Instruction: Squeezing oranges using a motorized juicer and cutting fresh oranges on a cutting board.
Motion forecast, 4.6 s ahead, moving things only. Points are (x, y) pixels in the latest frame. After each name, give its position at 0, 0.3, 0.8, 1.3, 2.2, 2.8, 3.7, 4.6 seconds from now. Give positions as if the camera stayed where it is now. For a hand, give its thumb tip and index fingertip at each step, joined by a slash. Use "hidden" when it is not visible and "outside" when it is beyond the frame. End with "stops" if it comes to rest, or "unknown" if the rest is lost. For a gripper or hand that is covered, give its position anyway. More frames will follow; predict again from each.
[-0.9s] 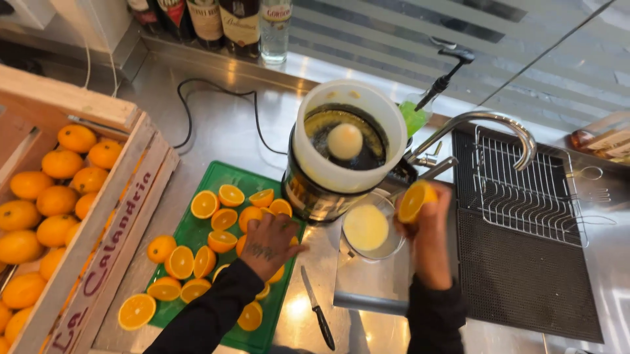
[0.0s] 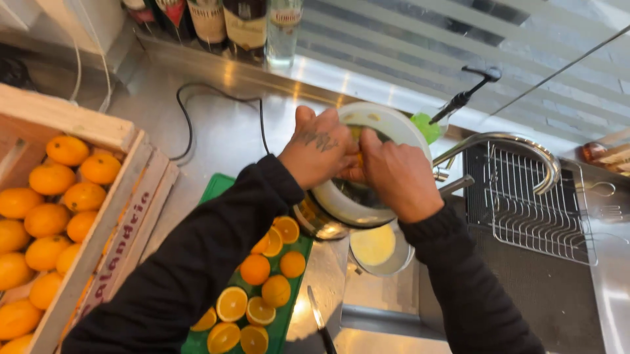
orange half: (357, 148) (365, 147) (378, 146) (325, 290) (325, 282) (325, 282) (325, 282) hidden
orange half: (292, 264) (292, 264) (292, 264) (315, 235) (372, 164) (366, 155) (400, 244) (327, 290)
orange half: (277, 290) (277, 290) (277, 290) (277, 290) (277, 290) (277, 290) (277, 290) (292, 292)
left hand: (356, 162)/(349, 159) (356, 153)/(350, 153) (364, 151)/(370, 133) (290, 265)/(286, 266) (358, 166)/(374, 147) (356, 155)/(355, 152) (309, 269)/(297, 231) (268, 301)/(277, 289)
right hand: (352, 160)/(374, 146) (363, 155)/(380, 148) (369, 153)/(400, 143) (319, 295)/(343, 286) (361, 173)/(393, 149) (351, 166)/(378, 146) (385, 253)/(416, 242) (294, 294)/(294, 285)

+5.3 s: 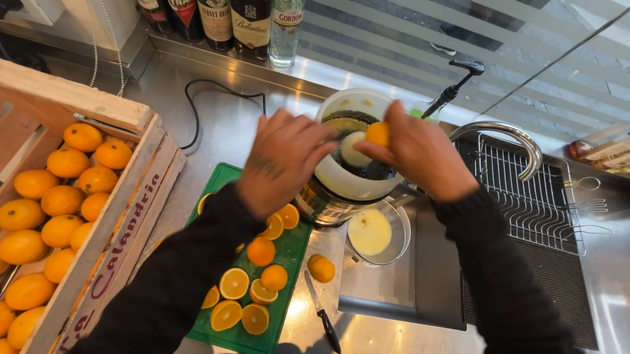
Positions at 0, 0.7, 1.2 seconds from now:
orange half: (378, 135) (354, 131) hidden
left hand: (334, 148)/(333, 136) (345, 133)/(348, 126) (349, 132)/(345, 132)
right hand: (360, 140)/(396, 118) (336, 153)/(361, 123) (329, 147)/(366, 130)

